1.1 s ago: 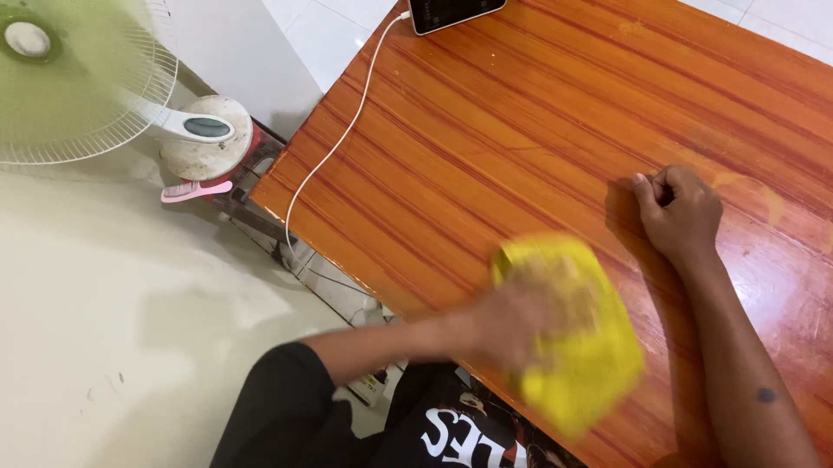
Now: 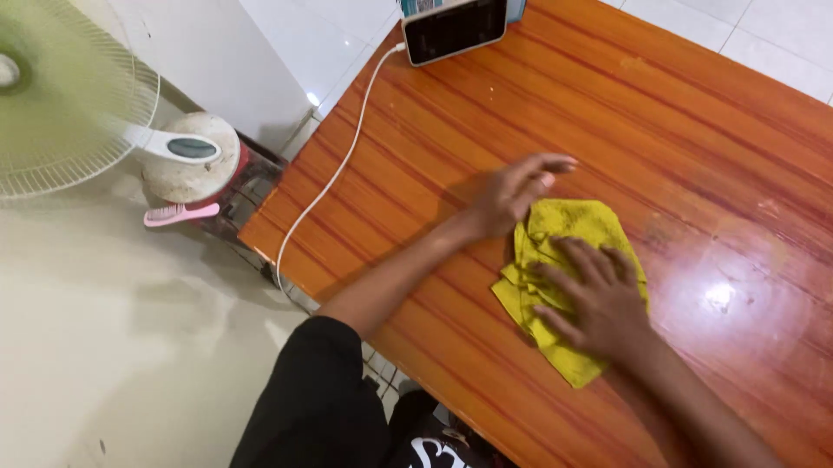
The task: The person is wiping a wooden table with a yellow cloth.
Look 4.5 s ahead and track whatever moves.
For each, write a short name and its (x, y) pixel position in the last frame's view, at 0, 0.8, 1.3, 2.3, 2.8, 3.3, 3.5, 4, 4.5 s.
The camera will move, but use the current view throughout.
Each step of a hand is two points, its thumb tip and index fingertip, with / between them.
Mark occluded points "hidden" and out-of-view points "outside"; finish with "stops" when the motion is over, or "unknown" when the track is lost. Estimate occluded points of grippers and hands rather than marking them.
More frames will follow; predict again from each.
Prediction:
yellow cloth: (570, 286) (502, 204) (478, 251) (511, 384) (614, 283) (639, 282) (610, 298) (622, 286) (544, 334)
left hand: (549, 180)/(571, 166) (410, 106)/(425, 106) (414, 97)/(431, 101) (423, 115)/(437, 118) (503, 141)/(518, 147) (519, 149)/(532, 156) (521, 150)/(533, 156) (526, 152)/(535, 159) (528, 156)/(537, 160)
right hand: (535, 308)/(537, 264) (489, 245)/(460, 211) (453, 279)/(435, 232) (484, 410)/(462, 365) (576, 278)/(598, 238) (602, 295)/(613, 253) (572, 301)/(593, 254) (586, 292)/(598, 253) (510, 359)/(500, 319)

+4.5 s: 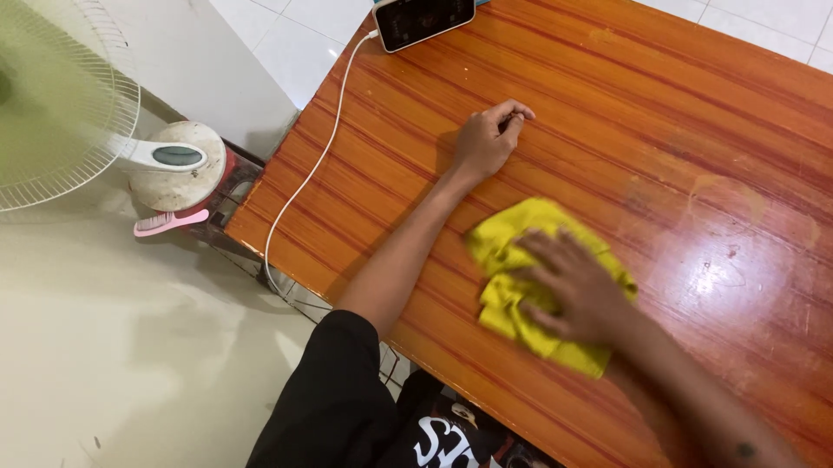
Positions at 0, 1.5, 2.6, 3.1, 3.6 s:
yellow cloth: (549, 285) (583, 254) (513, 308) (626, 221) (641, 204)
right hand: (518, 313)/(505, 276) (548, 271)/(543, 239) (495, 329)/(474, 297) (588, 222)/(613, 176) (608, 213)/(621, 169)

